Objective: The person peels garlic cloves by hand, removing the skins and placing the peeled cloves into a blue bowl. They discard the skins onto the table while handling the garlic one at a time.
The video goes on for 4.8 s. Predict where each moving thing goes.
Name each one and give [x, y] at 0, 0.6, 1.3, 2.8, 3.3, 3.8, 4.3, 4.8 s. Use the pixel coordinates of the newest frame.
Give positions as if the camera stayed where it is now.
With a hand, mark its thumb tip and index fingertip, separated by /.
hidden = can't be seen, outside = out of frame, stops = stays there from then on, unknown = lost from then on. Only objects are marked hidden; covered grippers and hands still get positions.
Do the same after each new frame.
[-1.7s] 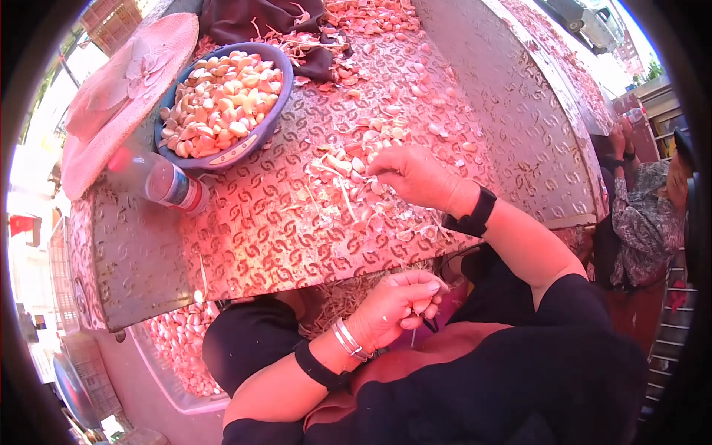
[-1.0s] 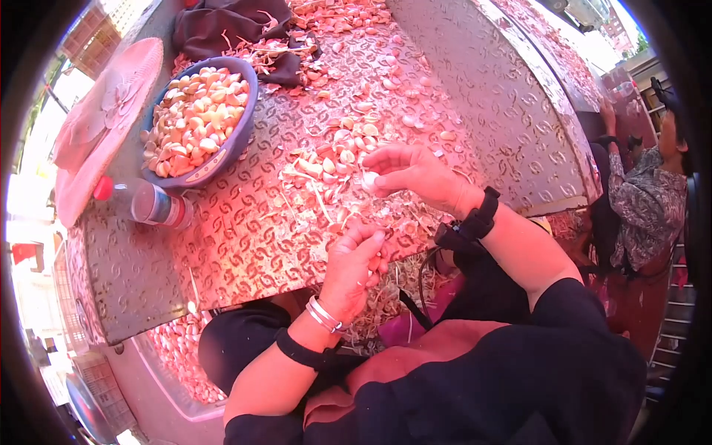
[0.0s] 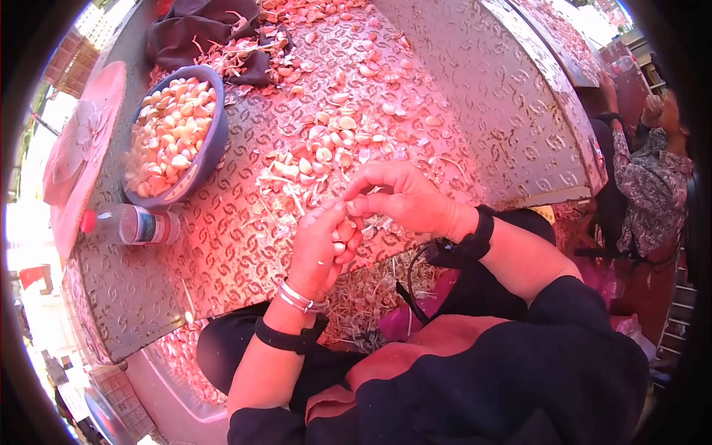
handful of garlic cloves: [343, 237] [339, 230] [337, 229] [330, 217] [273, 264] [268, 262] [259, 252] [312, 258]
garlic clove: [348, 207] [349, 196] [362, 181] hidden hidden hidden [346, 328] [326, 246]
left hand: [341, 205]/[356, 212] [337, 202]/[348, 204] [336, 201]/[348, 201] [314, 183]/[337, 188] [254, 235]/[276, 219] [248, 236]/[272, 216] [239, 221]/[264, 210] [294, 215]/[322, 224]
right hand: [359, 209]/[351, 202] [356, 193]/[346, 184] [369, 178]/[352, 164] [353, 215]/[348, 205] [355, 291]/[351, 289] [356, 291]/[351, 291] [352, 334]/[341, 327] [332, 248]/[330, 236]

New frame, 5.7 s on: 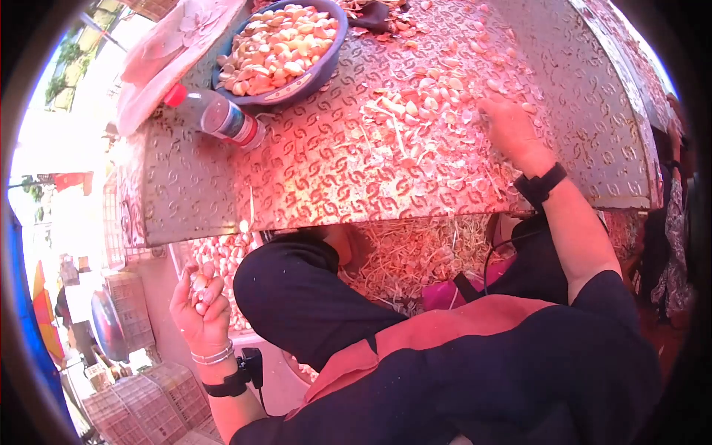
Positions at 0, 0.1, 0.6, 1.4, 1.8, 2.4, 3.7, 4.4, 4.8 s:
garlic clove: hidden hidden [464, 120] [448, 155] [447, 154] [426, 139] [414, 147] [432, 146] hidden
garlic clove: hidden hidden hidden hidden hidden [488, 83] [484, 148] [578, 267] hidden
left hand: [185, 272]/[192, 264] [192, 285]/[197, 278] [213, 263]/[214, 254] [444, 160]/[446, 154] [446, 133]/[447, 131] [426, 121]/[436, 120] [423, 120]/[431, 119] [427, 117]/[450, 128] [417, 112]/[429, 120]
right hand: [492, 118]/[484, 111] [488, 117]/[479, 110] [463, 125]/[457, 114] [450, 167]/[447, 160] [465, 188]/[455, 184] [499, 88]/[495, 85] [496, 155]/[479, 144] [589, 267]/[597, 246] [511, 44]/[506, 37]

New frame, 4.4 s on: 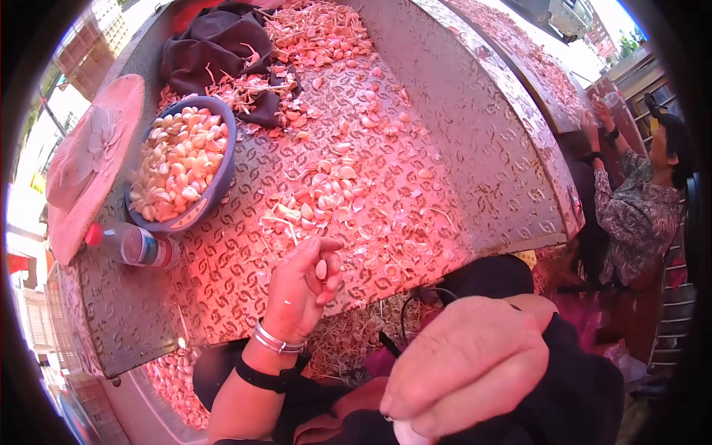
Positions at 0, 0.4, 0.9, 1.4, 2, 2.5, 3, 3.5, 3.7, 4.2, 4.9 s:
garlic clove: hidden hidden [355, 110] [359, 193] [331, 242] [409, 415] hidden hidden hidden hidden hidden
garlic clove: hidden hidden hidden hidden hidden hidden hidden [368, 206] [426, 396] [321, 293] hidden
handful of garlic cloves: hidden hidden hidden hidden hidden hidden hidden [326, 298] [324, 292] [317, 297] [313, 276]
left hand: [312, 241]/[337, 244] [302, 237]/[315, 243] [303, 234]/[316, 238] [315, 241]/[328, 234] [333, 241]/[339, 236] [400, 434]/[426, 412] outside [328, 275]/[338, 276] [324, 260]/[332, 261] [295, 241]/[326, 239] [310, 236]/[321, 230]
right hand: [433, 420]/[423, 422] [401, 113]/[396, 105] [358, 113]/[361, 106] [366, 191]/[358, 175] [344, 228]/[334, 219] [378, 202]/[371, 195] [395, 183]/[386, 174] [381, 210]/[363, 194] [453, 407]/[410, 400] [330, 305]/[315, 277] [357, 171]/[348, 166]

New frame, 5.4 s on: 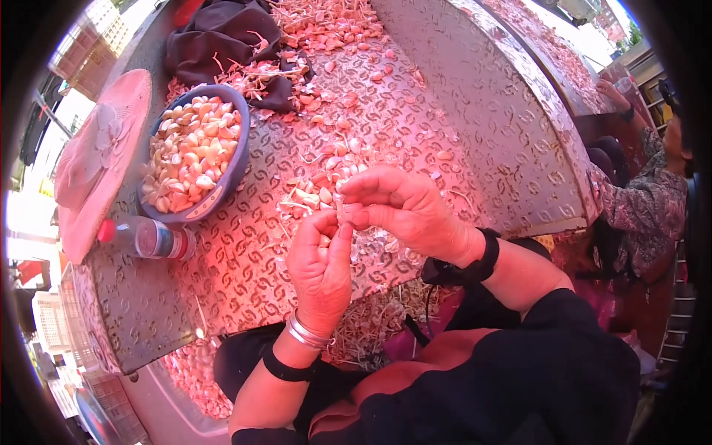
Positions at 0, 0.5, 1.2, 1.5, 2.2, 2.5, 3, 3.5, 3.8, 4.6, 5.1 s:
handful of garlic cloves: [324, 247] [323, 256] [323, 272] [323, 279] [340, 258] [314, 242] [344, 261] [337, 243] [331, 243] [362, 285] [333, 263]
garlic clove: [349, 212] [354, 246] [366, 323] [354, 227] hidden hidden hidden hidden hidden hidden hidden
garlic clove: hidden hidden hidden hidden hidden [367, 178] [368, 197] [352, 215] [357, 225] hidden hidden
left hand: [348, 232]/[341, 218] [419, 415]/[408, 427] [371, 334]/[363, 316] [330, 245]/[332, 235] [322, 224]/[342, 229] [297, 208]/[316, 203] [343, 226]/[350, 220] [346, 227]/[346, 221] [345, 234]/[339, 223] [354, 253]/[375, 253] [322, 230]/[339, 225]
right hand: [358, 215]/[348, 204] [443, 442]/[458, 438] [397, 327]/[374, 316] [361, 236]/[344, 216] [360, 218]/[348, 200] [382, 191]/[374, 183] [373, 202]/[365, 191] [361, 220]/[351, 215] [367, 224]/[355, 217] [464, 368]/[459, 362] [380, 183]/[376, 171]

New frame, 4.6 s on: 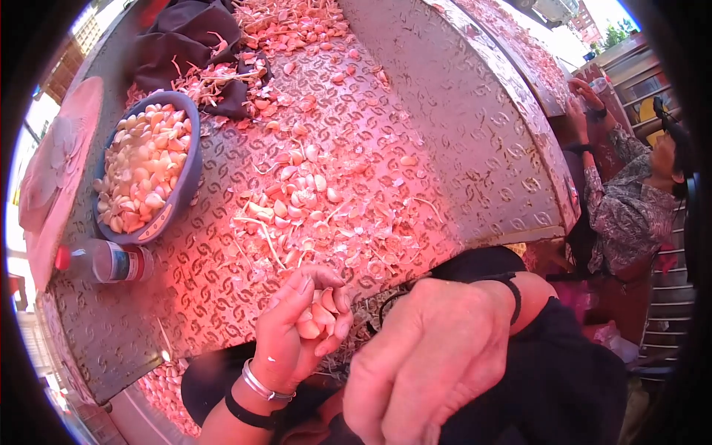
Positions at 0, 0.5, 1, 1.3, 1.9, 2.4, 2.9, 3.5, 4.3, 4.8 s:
handful of garlic cloves: [317, 316] [285, 291] [288, 280] [302, 284] [198, 379] [167, 414] hidden hidden hidden hidden
garlic clove: hidden [328, 191] [324, 207] [309, 252] hidden hidden hidden hidden hidden hidden
garlic clove: hidden hidden hidden hidden hidden hidden [316, 235] [308, 251] [289, 242] [299, 242]
left hand: [307, 281]/[330, 280] [272, 255]/[290, 248] [273, 246]/[296, 243] [283, 247]/[307, 247] [166, 348]/[187, 355] [151, 409]/[156, 400] [234, 395]/[223, 371] [294, 253]/[294, 239] [288, 247]/[294, 228] [309, 259]/[326, 251]
right hand: [427, 432]/[422, 423] [338, 195]/[334, 181] [332, 200]/[315, 197] [312, 246]/[300, 241] [372, 178]/[366, 175] [370, 184]/[362, 178] [325, 241]/[312, 226] [313, 262]/[302, 247] [309, 245]/[298, 234] [322, 265]/[314, 256]

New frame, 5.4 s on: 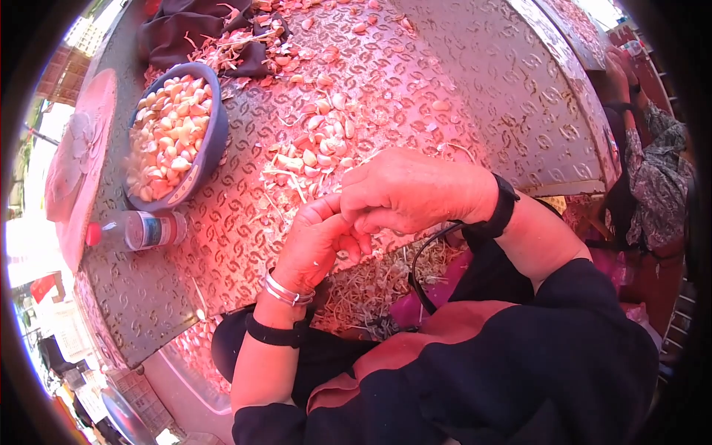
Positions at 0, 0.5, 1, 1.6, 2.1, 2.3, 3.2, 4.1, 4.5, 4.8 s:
garlic clove: hidden hidden hidden hidden hidden hidden [368, 146] [355, 134] [335, 176] [308, 213]
left hand: [357, 213]/[366, 213] [357, 220]/[372, 211] [339, 206]/[348, 205] [297, 186]/[306, 181] [302, 186]/[315, 185] [308, 186]/[320, 186] [321, 189]/[331, 188] [321, 185]/[334, 183] [307, 183]/[329, 186] [295, 182]/[316, 191]
right hand: [371, 229]/[369, 219] [377, 230]/[371, 223] [349, 243]/[345, 238] [358, 160]/[349, 154] [364, 164]/[357, 159] [361, 163]/[356, 158] [378, 144]/[375, 137] [359, 128]/[343, 126] [338, 173]/[318, 172] [335, 148]/[325, 137]

